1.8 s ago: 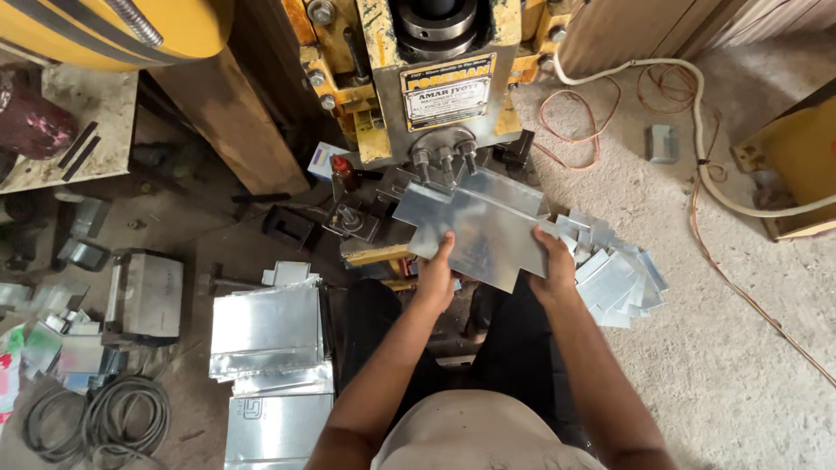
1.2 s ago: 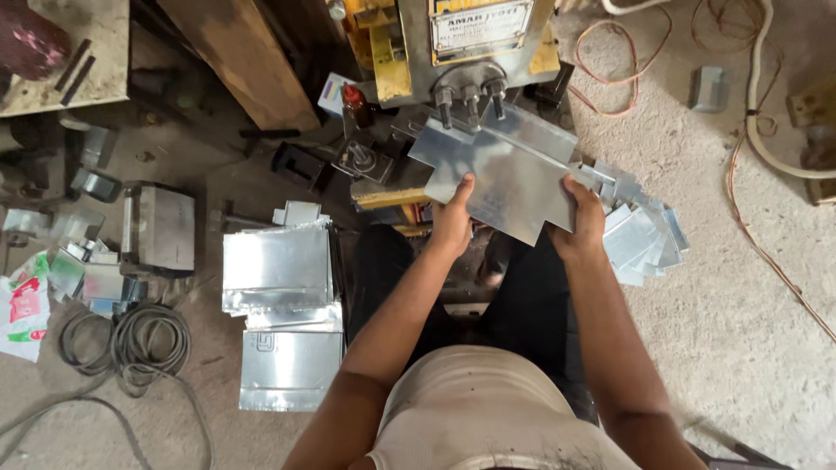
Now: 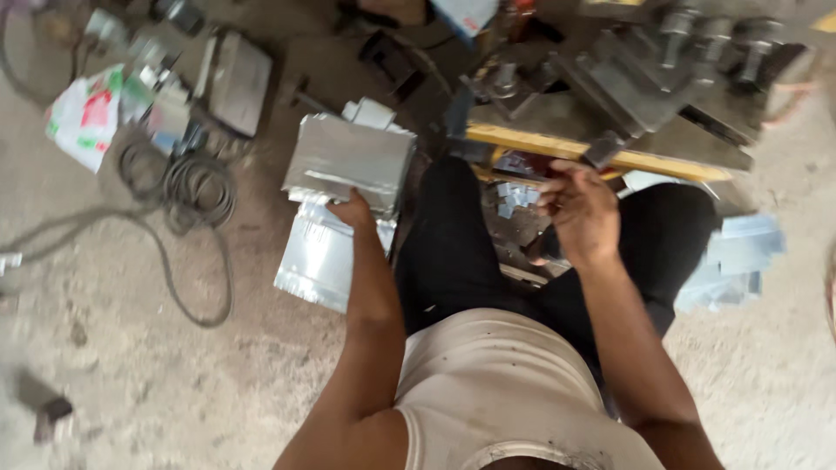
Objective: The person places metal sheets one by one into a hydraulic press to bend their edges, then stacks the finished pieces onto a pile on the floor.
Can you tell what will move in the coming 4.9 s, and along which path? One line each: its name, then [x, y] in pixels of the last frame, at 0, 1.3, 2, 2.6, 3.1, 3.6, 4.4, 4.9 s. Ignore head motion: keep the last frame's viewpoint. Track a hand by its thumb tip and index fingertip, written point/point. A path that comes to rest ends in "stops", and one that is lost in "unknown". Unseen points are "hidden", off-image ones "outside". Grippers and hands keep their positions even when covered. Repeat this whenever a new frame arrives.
plain ridged metal sheet: [347, 162] [581, 216] [602, 166] [604, 166] [591, 217] [632, 173] [640, 163] [638, 159]
left hand: [349, 174]/[317, 191] [526, 185]/[532, 161] [485, 141]/[487, 123] [496, 127]/[499, 117] [512, 194]/[508, 170] [563, 148]/[538, 125] [564, 138]/[544, 116] [566, 135]/[538, 117]
right hand: [584, 173]/[558, 168] [593, 258]/[598, 239] [628, 190]/[628, 178] [624, 189]/[623, 175] [696, 190]/[636, 184] [669, 218]/[670, 206] [672, 208]/[666, 195] [673, 202]/[666, 196]

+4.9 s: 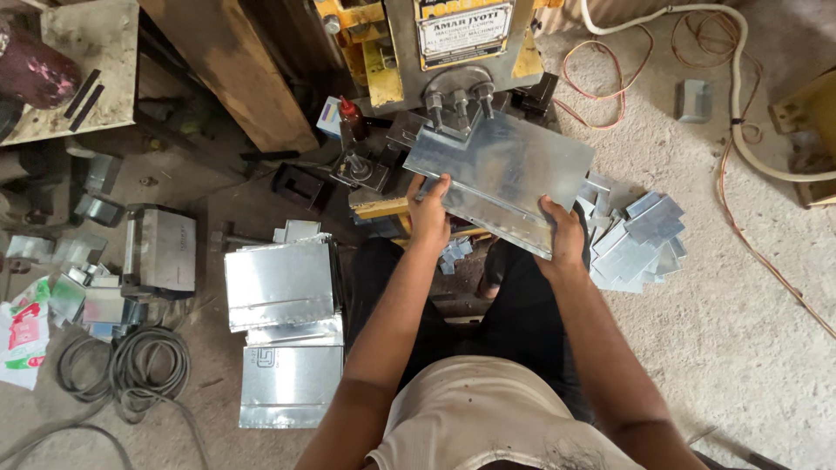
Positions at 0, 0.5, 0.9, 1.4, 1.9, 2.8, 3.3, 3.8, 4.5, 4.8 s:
plain ridged metal sheet: [502, 176] [503, 232] [452, 225] [465, 192] [480, 236] [493, 178] [510, 179] [570, 198] [671, 231] [671, 231]
plain ridged metal sheet: [280, 285] [280, 285] [280, 285] [280, 285] [280, 285] [280, 285] [280, 285] [280, 285] [265, 257] [361, 257]
left hand: [447, 177]/[425, 170] [380, 243]/[430, 229] [414, 283]/[400, 256] [404, 233]/[420, 215] [363, 231]/[407, 220] [460, 188]/[449, 173] [476, 183]/[472, 174] [310, 285]/[291, 293] [280, 278]/[284, 288] [310, 303]/[306, 305]
right hand: [546, 198]/[542, 194] [570, 211]/[559, 206] [576, 226]/[512, 213] [511, 201]/[503, 194] [529, 223]/[520, 216] [555, 185]/[551, 174] [562, 194]/[561, 179] [640, 221]/[618, 203] [556, 218]/[531, 218] [509, 265]/[495, 253]

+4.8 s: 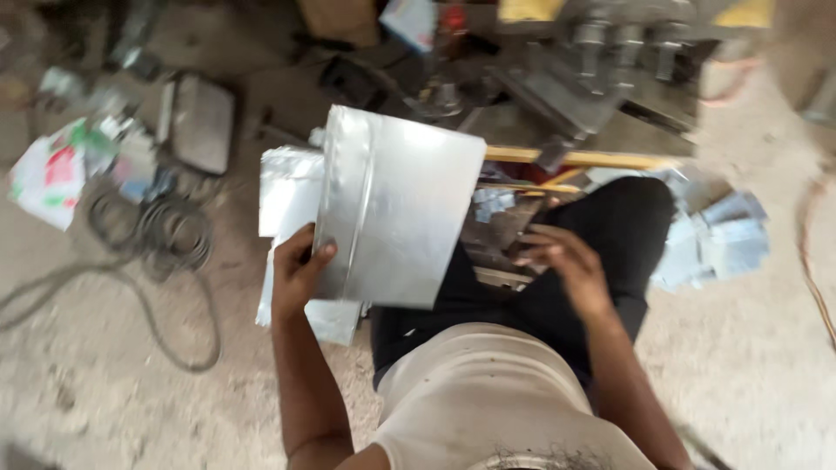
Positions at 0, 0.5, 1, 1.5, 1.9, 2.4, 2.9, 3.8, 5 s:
plain ridged metal sheet: [396, 209] [537, 205] [535, 171] [518, 238] [532, 195] [560, 159] [556, 181] [514, 177] [517, 193]
left hand: [336, 247]/[331, 248] [459, 173]/[457, 162] [514, 276]/[519, 217] [455, 212]/[455, 189] [492, 208]/[489, 192] [514, 160]/[506, 149] [488, 178]/[514, 166] [471, 221]/[474, 207] [473, 197]/[474, 181]
right hand: [554, 248]/[537, 231] [552, 234]/[548, 224] [560, 184]/[548, 180] [556, 226]/[552, 219] [658, 226]/[612, 192] [615, 190]/[607, 182] [606, 215]/[597, 208] [561, 204]/[552, 186] [654, 186]/[580, 166]

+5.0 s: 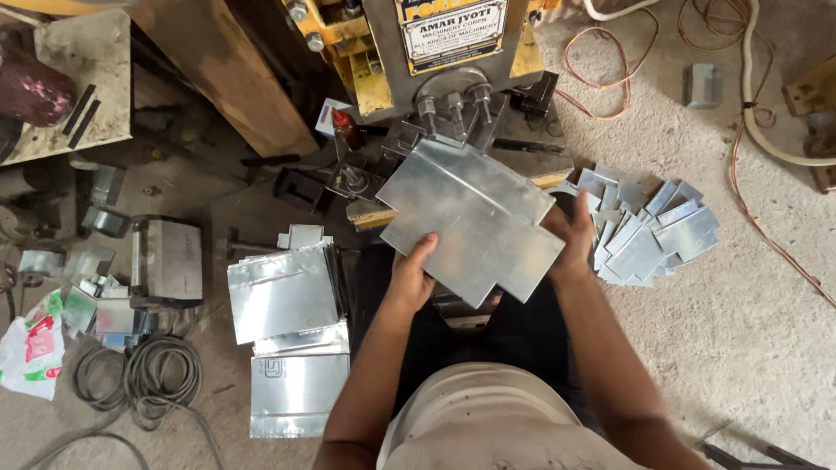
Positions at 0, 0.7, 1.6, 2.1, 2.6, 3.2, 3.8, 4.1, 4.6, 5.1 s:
plain ridged metal sheet: [470, 222] [497, 181] hidden hidden [701, 262] stops
metal sheet with printed logo: [297, 396] [297, 396] [297, 396] [307, 382] [298, 387] [301, 384] [234, 355] [382, 253] [468, 217] [467, 199]
left hand: [429, 234]/[432, 220] [468, 193]/[461, 182] [340, 311]/[340, 310] [309, 375]/[290, 409] [346, 352]/[332, 344] [316, 406]/[299, 430] [250, 389]/[250, 387] [344, 266]/[341, 267] [416, 223]/[402, 191] [364, 237]/[365, 223]
right hand: [584, 190]/[520, 186] [559, 191]/[545, 181] unknown

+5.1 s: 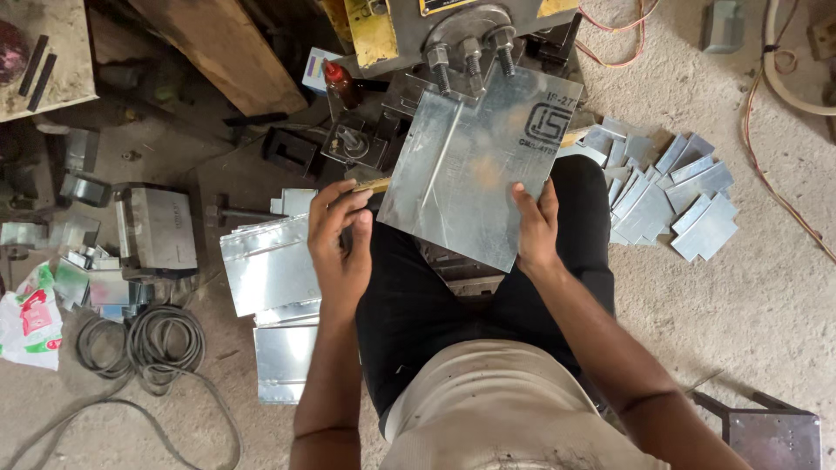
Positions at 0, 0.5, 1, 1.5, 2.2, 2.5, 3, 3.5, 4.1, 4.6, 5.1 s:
metal sheet with printed logo: [481, 167] [484, 165] [481, 164] [480, 163] [488, 223] [502, 178] [521, 183] [517, 149] [516, 184] [480, 196] [476, 166]
left hand: [366, 210]/[367, 194] [384, 192]/[379, 171] [376, 190]/[373, 172] [372, 188]/[372, 170] [420, 223]/[420, 208] [465, 212]/[460, 197] [473, 204]/[465, 186] [453, 156]/[437, 146] [371, 183]/[423, 170] [437, 259]/[422, 223] [430, 203]/[415, 182]
right hand: [517, 188]/[522, 166] [516, 191]/[521, 167] [513, 184]/[517, 164] [514, 181]/[520, 158] [581, 188]/[536, 185] [579, 219]/[552, 194] [577, 229]/[576, 206] [568, 181]/[565, 164] [582, 209]/[579, 186] [547, 218]/[516, 202] [502, 183]/[493, 175]

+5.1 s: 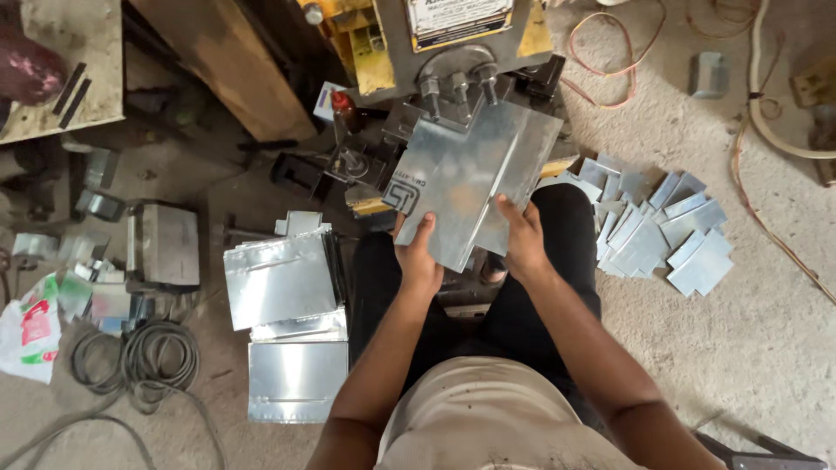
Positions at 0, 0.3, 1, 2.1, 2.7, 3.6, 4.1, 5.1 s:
metal sheet with printed logo: [473, 181] [476, 182] [482, 204] [496, 166] [615, 175] hidden hidden hidden
plain ridged metal sheet: [298, 381] [298, 381] [298, 381] [298, 381] [298, 381] [262, 380] [252, 389] [270, 387]
left hand: [432, 217]/[418, 198] [424, 215]/[420, 194] [445, 226]/[437, 207] [462, 177]/[456, 166] [297, 348]/[304, 346] [300, 388]/[297, 410] [282, 412]/[271, 416] [310, 387]/[282, 419]
right hand: [500, 199]/[491, 191] [504, 197]/[492, 193] [614, 211]/[539, 191] [566, 178]/[559, 165] [686, 228]/[669, 201] [620, 200]/[607, 188] [602, 204]/[588, 195] [563, 204]/[548, 203]

